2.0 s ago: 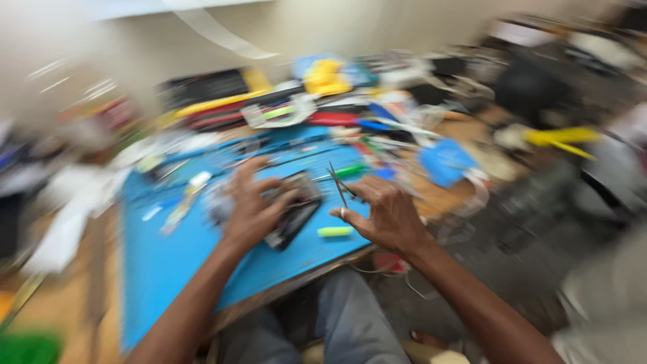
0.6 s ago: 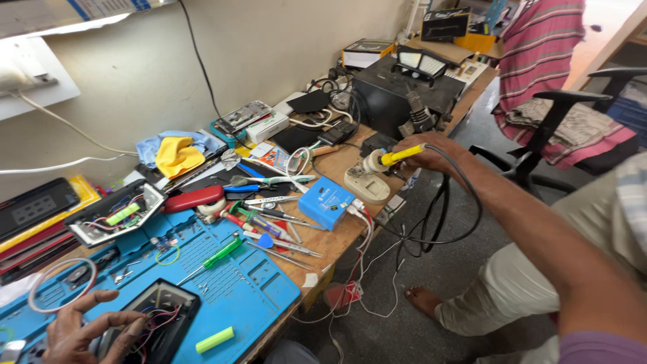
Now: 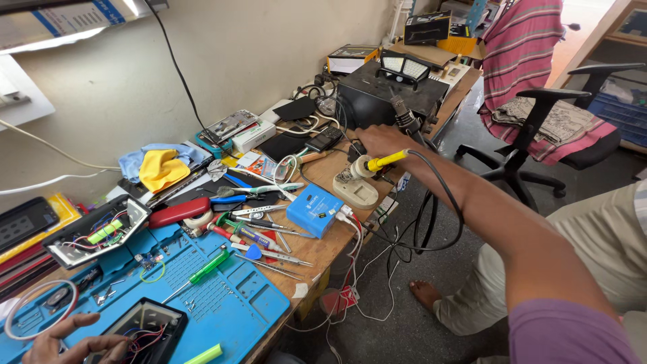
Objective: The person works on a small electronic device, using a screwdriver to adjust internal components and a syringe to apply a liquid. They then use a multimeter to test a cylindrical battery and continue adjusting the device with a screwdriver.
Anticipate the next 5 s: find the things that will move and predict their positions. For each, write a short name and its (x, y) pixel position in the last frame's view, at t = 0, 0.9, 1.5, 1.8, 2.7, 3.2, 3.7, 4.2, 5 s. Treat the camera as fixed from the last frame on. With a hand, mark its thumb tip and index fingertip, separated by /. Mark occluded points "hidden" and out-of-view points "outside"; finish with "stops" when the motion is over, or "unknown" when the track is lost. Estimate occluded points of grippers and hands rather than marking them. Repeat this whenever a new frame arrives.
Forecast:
small metal scissors: hidden hidden outside outside outside (154, 361) outside outside outside
black device casing with wires: (147, 334) (133, 361) outside outside outside outside outside outside outside
left hand: (125, 344)/(114, 340) (130, 351)/(125, 347) outside outside outside outside outside/(125, 358) outside/(126, 356) outside/(127, 356)
right hand: (364, 162)/(364, 138) (325, 323)/(338, 282) outside outside outside outside/(162, 346) outside/(153, 356) outside/(150, 356) outside/(140, 359)

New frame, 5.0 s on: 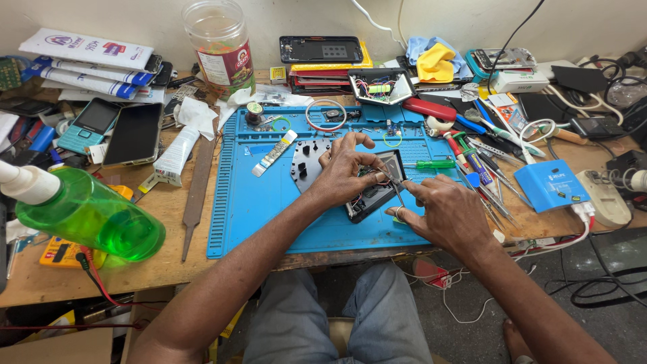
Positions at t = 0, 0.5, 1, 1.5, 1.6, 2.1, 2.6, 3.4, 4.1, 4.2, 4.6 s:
small metal scissors: (396, 189) (399, 188) (436, 185) (456, 192) (453, 194) (431, 193) (404, 187) (400, 182) (400, 184) (403, 184) (410, 186)
black device casing with wires: (376, 186) (377, 185) (378, 185) (389, 184) (392, 185) (385, 184) stops
left hand: (387, 182)/(383, 177) (386, 182)/(383, 176) (390, 183)/(386, 180) (388, 175)/(393, 169) (391, 176)/(395, 171) (394, 173)/(391, 169) stops
right hand: (391, 216)/(402, 185) (397, 212)/(405, 187) (423, 206)/(432, 188) (436, 204)/(445, 185) (436, 204)/(446, 185) (421, 216)/(430, 192) (395, 209)/(409, 189) (391, 205)/(407, 185) (392, 208)/(406, 190) (395, 203)/(405, 191) (403, 205)/(417, 186)

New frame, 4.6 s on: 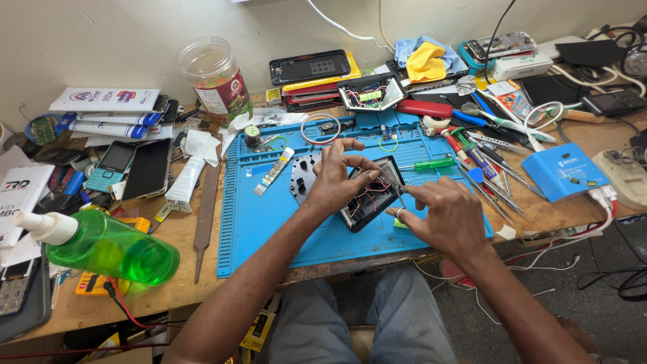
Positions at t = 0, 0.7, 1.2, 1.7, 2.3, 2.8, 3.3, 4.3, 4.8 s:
small metal scissors: (399, 193) (390, 189) (395, 191) (413, 180) (435, 203) (398, 205) (392, 203) (395, 195) (434, 188)
left hand: (380, 178)/(378, 174) (378, 179)/(376, 176) (378, 180)/(374, 179) (378, 179)/(374, 179) (372, 211)/(373, 208) (379, 196)/(378, 190) (378, 200)/(377, 191) (378, 192)/(375, 187) (379, 198)/(376, 193)
right hand: (393, 213)/(407, 191) (388, 214)/(401, 194) (390, 210)/(400, 194) (398, 187)/(401, 169) (419, 220)/(422, 202) (394, 231)/(407, 212) (390, 230)/(402, 210) (407, 215)/(405, 194) (422, 209)/(442, 187)

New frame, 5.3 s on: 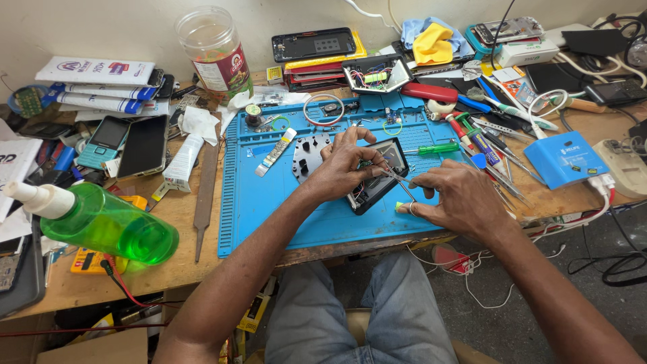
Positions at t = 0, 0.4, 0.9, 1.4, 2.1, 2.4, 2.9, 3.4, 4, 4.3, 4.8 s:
small metal scissors: (403, 184) (400, 182) (404, 185) (401, 180) (469, 171) (405, 187) (452, 174) (403, 193) stops
lime green cylindrical battery: (403, 207) (403, 207) (403, 207) (403, 207) (403, 207) (403, 207) (444, 175) (420, 186) stops
right hand: (403, 210)/(415, 186) (400, 208)/(412, 183) (405, 205)/(416, 186) (406, 200)/(416, 187) (456, 186)/(463, 167) (409, 213)/(420, 192) (436, 182)/(451, 164) (398, 220)/(414, 197) (402, 214)/(416, 196) (403, 213)/(416, 199) (405, 207)/(413, 194)

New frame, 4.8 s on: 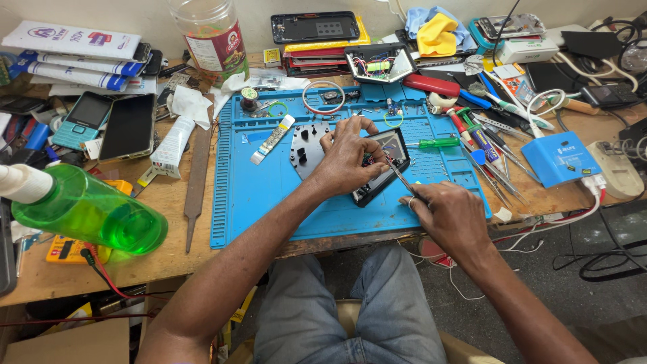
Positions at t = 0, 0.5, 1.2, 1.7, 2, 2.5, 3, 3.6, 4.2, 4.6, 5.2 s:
small metal scissors: (406, 184) (445, 165) (439, 178) hidden hidden hidden hidden hidden hidden hidden (434, 176)
black device casing with wires: (380, 166) (381, 163) (381, 165) (379, 165) (377, 165) (380, 164) (382, 163) (381, 165) (381, 167) (382, 163) (392, 158)
lime green cylindrical battery: (424, 183) (425, 186) (455, 151) stops
left hand: (388, 174)/(380, 170) (383, 175)/(377, 172) (390, 170)/(386, 164) (387, 173)/(386, 166) (387, 173)/(385, 165) (381, 172)/(379, 172) (373, 171)/(380, 169) (385, 175)/(386, 166) (395, 175)/(390, 158) (390, 159)/(383, 152) (397, 154)/(401, 140)
right hand: (404, 200)/(412, 187) (429, 182)/(434, 170) (436, 196)/(450, 181) (402, 172)/(397, 160) (397, 172)/(393, 162) (391, 173)/(393, 170) (420, 165)/(423, 165) (395, 171)/(399, 165) (399, 156)/(400, 145) (408, 149)/(414, 142) (515, 135)/(513, 123)

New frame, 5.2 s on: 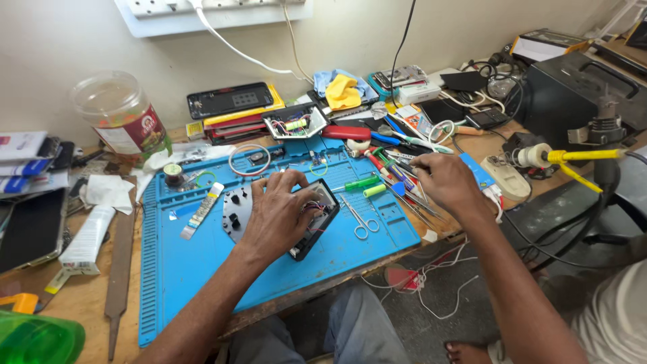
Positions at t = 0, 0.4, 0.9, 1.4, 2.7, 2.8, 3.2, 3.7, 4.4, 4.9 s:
syringe with green plunger: (397, 173) (397, 177) (397, 183) (372, 190) (369, 189) (369, 189) (370, 189) (369, 190) (384, 188) (378, 187)
right hand: (416, 170)/(412, 160) (416, 166)/(414, 136) (407, 184)/(413, 168) (376, 190)/(383, 178) (371, 191)/(379, 178) (371, 190)/(379, 178) (372, 189)/(378, 178) (371, 191)/(378, 178) (391, 184)/(396, 171) (387, 182)/(408, 164)

